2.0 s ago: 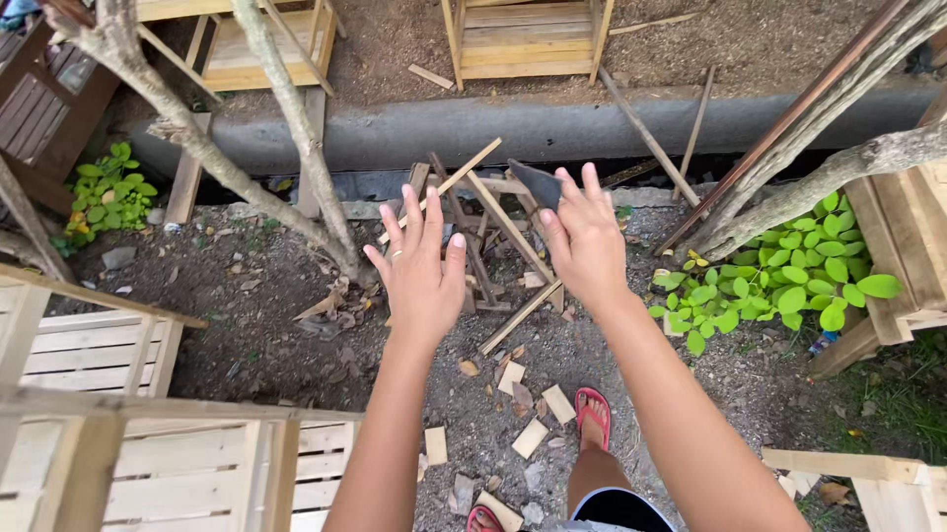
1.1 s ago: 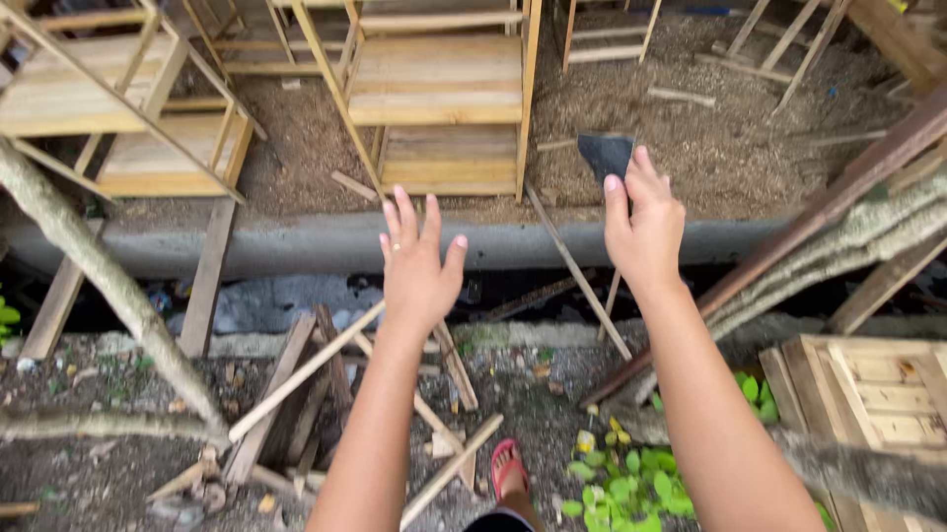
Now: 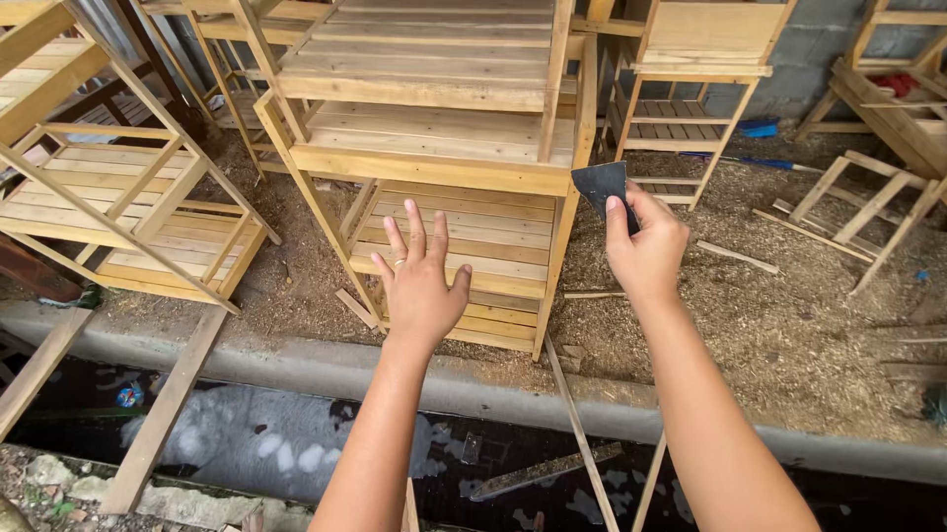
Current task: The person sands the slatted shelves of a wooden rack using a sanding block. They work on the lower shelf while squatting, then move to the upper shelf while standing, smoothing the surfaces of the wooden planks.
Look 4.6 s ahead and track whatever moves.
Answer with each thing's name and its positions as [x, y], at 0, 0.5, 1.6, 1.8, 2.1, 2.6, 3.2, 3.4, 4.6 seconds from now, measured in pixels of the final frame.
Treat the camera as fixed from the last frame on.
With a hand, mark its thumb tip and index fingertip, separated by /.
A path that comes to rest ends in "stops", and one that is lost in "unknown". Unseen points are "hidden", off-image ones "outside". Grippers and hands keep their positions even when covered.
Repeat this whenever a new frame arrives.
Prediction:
sandpaper sheet, black with tan back: [601, 185] [557, 172] [749, 144] [830, 147] [855, 175] [854, 199] [832, 191] [832, 150] [817, 24]
left hand: [467, 271]/[438, 211] [455, 226]/[434, 175] [601, 206]/[603, 157] [660, 197]/[663, 146] [687, 191]/[686, 139] [705, 218]/[696, 153] [762, 206]/[764, 143] [782, 169]/[789, 108] [788, 46]/[775, 16]
right hand: [613, 202]/[613, 193] [567, 181]/[571, 174] [749, 168]/[756, 152] [829, 171]/[836, 154] [862, 197]/[865, 183] [858, 223]/[860, 210] [840, 209]/[841, 199] [837, 169]/[838, 155] [826, 42]/[823, 30]

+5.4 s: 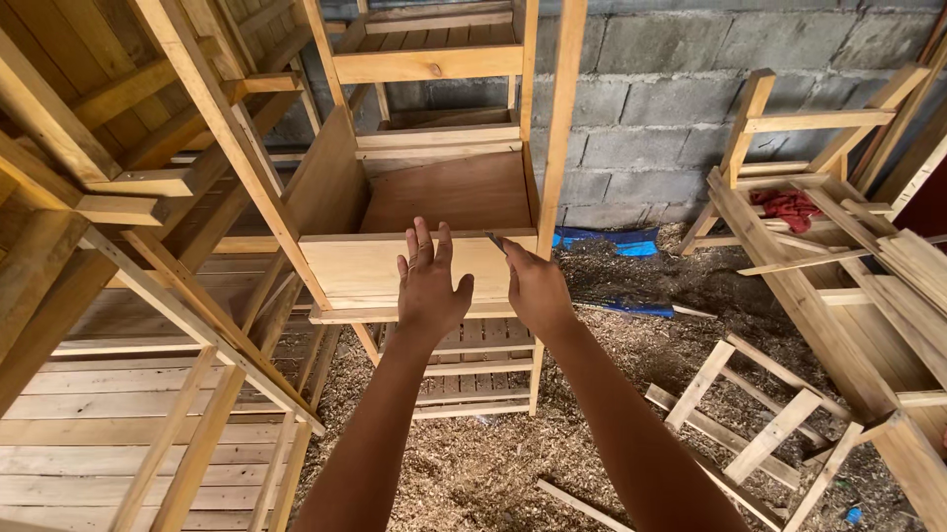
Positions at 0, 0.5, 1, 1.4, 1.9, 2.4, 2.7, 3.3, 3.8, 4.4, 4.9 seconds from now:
sandpaper sheet, black with tan back: [497, 242] [493, 225] [518, 243] [519, 247] [511, 235] [311, 283] [181, 414] outside hidden hidden hidden
left hand: [469, 279]/[441, 225] [445, 273]/[421, 223] [432, 282]/[411, 237] [420, 292]/[407, 242] [406, 316]/[387, 267] [301, 383]/[247, 351] [178, 518]/[77, 530] outside unknown
right hand: [516, 266]/[504, 239] [496, 243]/[476, 218] [508, 258]/[503, 239] [512, 263]/[504, 240] [510, 251]/[494, 233] [331, 289]/[325, 281] [215, 409]/[226, 404] outside unknown

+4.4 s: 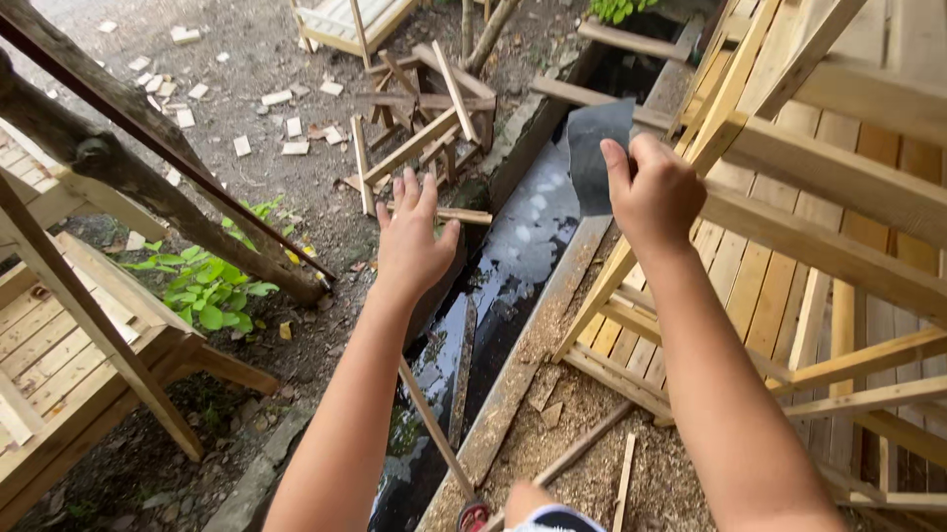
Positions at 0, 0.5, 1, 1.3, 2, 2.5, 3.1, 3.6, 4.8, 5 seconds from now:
sandpaper sheet, black with tan back: [598, 155] [566, 108] [555, 77] [591, 66] outside outside outside outside outside outside
left hand: [458, 221]/[427, 166] [447, 168]/[418, 116] [487, 97]/[461, 56] [508, 83]/[488, 40] [394, 23]/outside outside outside outside outside outside
right hand: [601, 147]/[629, 176] [573, 111]/[583, 118] [560, 75]/[565, 70] [600, 70]/[598, 61] outside outside outside outside outside outside

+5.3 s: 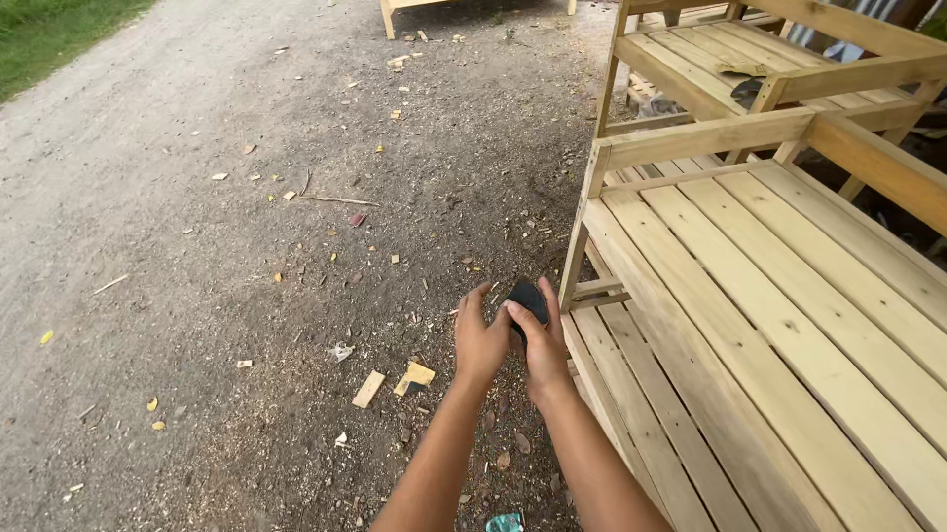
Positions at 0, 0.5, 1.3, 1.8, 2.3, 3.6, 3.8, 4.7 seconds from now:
sandpaper sheet, black with tan back: [525, 306] [545, 236] [621, 134] [660, 133] [717, 103] [796, 155] [815, 198] [847, 243]
bunch of black sandpaper pieces: [747, 92] [747, 92] [747, 92] [747, 92] [747, 92] [776, 176] [761, 196] [743, 280]
tan printed sandpaper scrap: [744, 69] [744, 69] [744, 69] [744, 69] [744, 69] [847, 113] [871, 153] [913, 205]
left hand: [504, 304]/[485, 281] [514, 229]/[510, 219] [610, 137]/[617, 133] [661, 128]/[675, 135] [715, 104]/[745, 95] [809, 151]/[816, 164] [829, 181]/[830, 196] [888, 243]/[854, 243]
right hand: [516, 307]/[539, 280] [539, 230]/[562, 218] [614, 126]/[631, 132] [661, 116]/[684, 126] [724, 76]/[758, 78] [781, 154]/[789, 159] [769, 172]/[768, 183] [721, 280]/[744, 297]

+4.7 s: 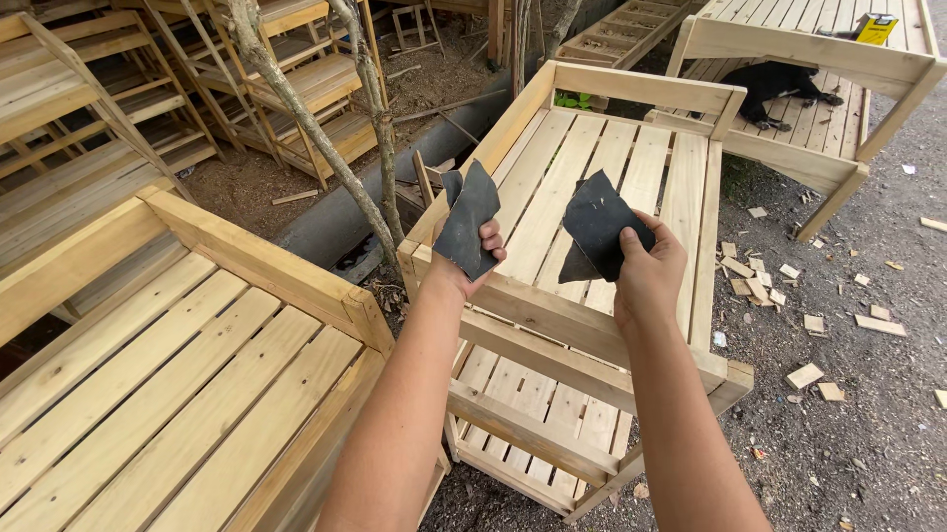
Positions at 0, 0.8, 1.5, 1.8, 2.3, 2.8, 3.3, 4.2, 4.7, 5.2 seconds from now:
sandpaper sheet, black with tan back: [469, 225] [507, 212] [244, 378] [262, 350] [277, 319] [246, 342] [46, 527] outside outside outside
bunch of black sandpaper pieces: [601, 226] [588, 274] stops
tan printed sandpaper scrap: [451, 185] [537, 263] stops
left hand: [474, 199]/[477, 216] [488, 217]/[498, 209] [225, 336]/[247, 330] [22, 463]/[24, 453] outside outside outside outside outside outside
right hand: [625, 227]/[627, 211] [617, 231]/[648, 213] [275, 375]/[190, 341] [261, 363]/[262, 342] [249, 341]/[255, 307] [225, 360]/[220, 330] outside outside outside outside

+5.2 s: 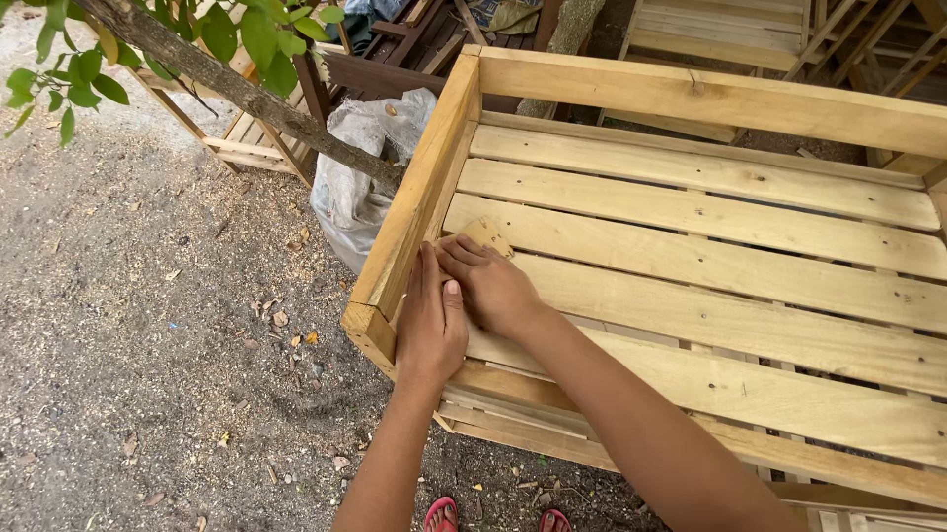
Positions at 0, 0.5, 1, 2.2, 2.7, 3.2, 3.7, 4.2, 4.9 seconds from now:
sandpaper sheet, black with tan back: [478, 242] [490, 287] [507, 319] [837, 439] [921, 458] outside outside outside outside
left hand: [449, 284]/[421, 248] [458, 291]/[467, 264] [455, 285]/[478, 267] [637, 351]/[655, 336] [635, 356]/[652, 344] [774, 411]/[771, 385] [867, 482]/[855, 411] [866, 477]/[852, 414] [841, 463]/[836, 412]
right hand: [457, 286]/[441, 250] [465, 362]/[460, 332] [479, 368]/[477, 328] [803, 464]/[810, 427] [894, 472]/[911, 440] [940, 504]/outside [940, 497]/outside [918, 454]/outside [909, 464]/outside

